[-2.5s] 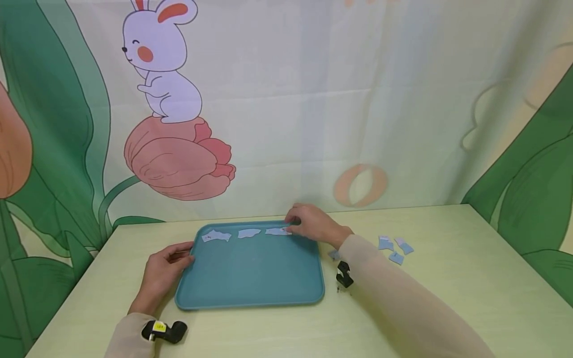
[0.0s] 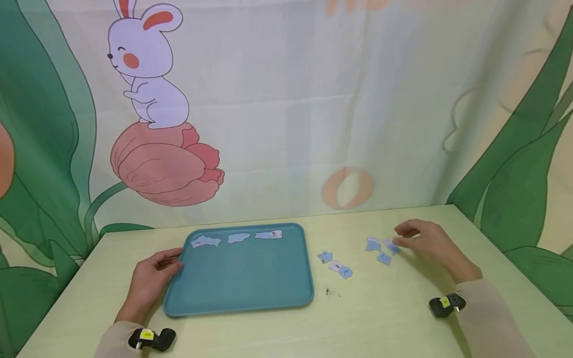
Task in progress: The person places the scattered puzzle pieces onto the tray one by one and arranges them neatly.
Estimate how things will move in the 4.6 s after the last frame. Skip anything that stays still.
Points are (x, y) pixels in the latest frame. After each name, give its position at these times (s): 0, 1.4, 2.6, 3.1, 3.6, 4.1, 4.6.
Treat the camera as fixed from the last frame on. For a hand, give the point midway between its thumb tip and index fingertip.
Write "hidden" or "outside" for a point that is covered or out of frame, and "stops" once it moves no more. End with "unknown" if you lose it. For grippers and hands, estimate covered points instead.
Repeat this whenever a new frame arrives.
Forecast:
small oblong blue and pink puzzle piece: (391, 246) (391, 247) (392, 244) (392, 244) (392, 243) (381, 238) (353, 231)
right hand: (385, 231) (388, 239) (384, 240) (388, 240) (389, 240) (378, 236) (351, 227)

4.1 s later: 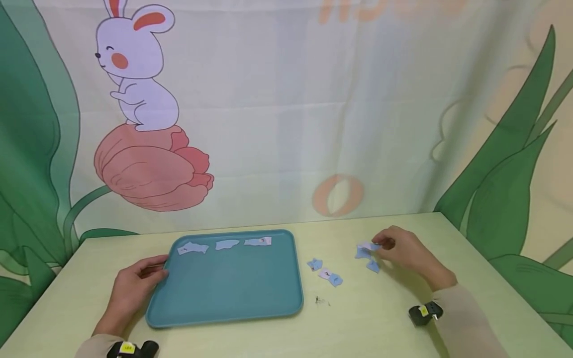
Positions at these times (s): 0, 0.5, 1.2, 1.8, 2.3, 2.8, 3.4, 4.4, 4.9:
small oblong blue and pink puzzle piece: (371, 246) (343, 238) (305, 233) (285, 237) stops
right hand: (368, 243) (341, 235) (306, 230) (290, 233) (286, 235) (286, 236) (285, 237) (294, 227) (319, 231)

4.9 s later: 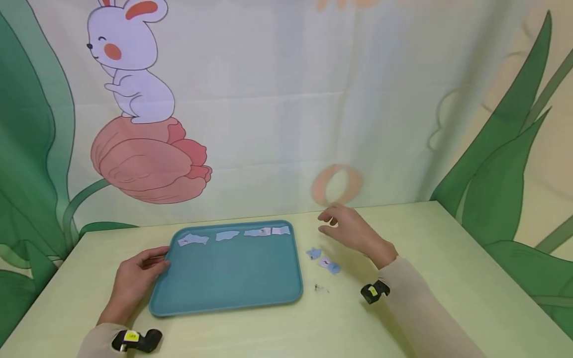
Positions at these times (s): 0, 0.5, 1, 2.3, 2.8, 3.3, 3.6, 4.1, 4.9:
broad jagged blue puzzle piece: (361, 239) (361, 239) (361, 239) (358, 240) (357, 243) (356, 244) (356, 241) (356, 242) (340, 235)
right hand: (317, 221) (340, 225) (353, 227) (352, 235) (353, 231) (353, 237) (354, 237) (352, 238) (335, 234)

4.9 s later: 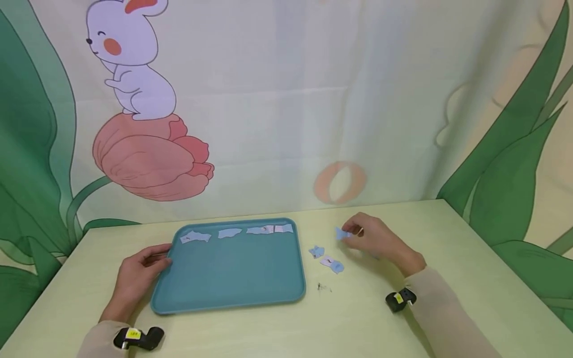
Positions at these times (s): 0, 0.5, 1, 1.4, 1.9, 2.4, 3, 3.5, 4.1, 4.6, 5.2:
broad jagged blue puzzle piece: (344, 234) (307, 234) (271, 233) (246, 234) (216, 239) (198, 242) (190, 249) stops
right hand: (339, 232) (305, 232) (273, 231) (250, 231) (223, 236) (205, 240) (197, 245) (196, 247) (195, 248) (198, 247) (224, 237)

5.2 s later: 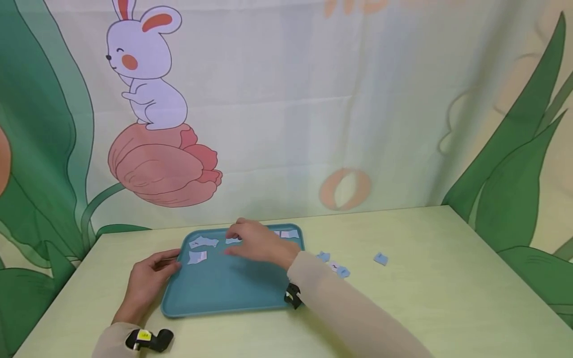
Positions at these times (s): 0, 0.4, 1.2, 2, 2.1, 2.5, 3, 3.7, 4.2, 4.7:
small star-like blue puzzle piece: (323, 257) (323, 257) (323, 257) (323, 257) (322, 257) (323, 256) (323, 256) (321, 248) (315, 246) (291, 242)
right hand: (231, 242) (257, 235) (302, 233) (318, 250) (318, 251) (319, 251) (319, 251) (316, 245) (309, 243) (287, 240)

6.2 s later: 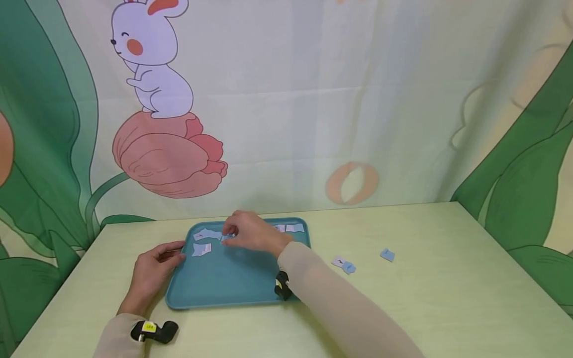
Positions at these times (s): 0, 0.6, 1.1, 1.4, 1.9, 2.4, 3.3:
right hand: (229, 236) (227, 241) (225, 244) (226, 243) (226, 243) (238, 235) (292, 231)

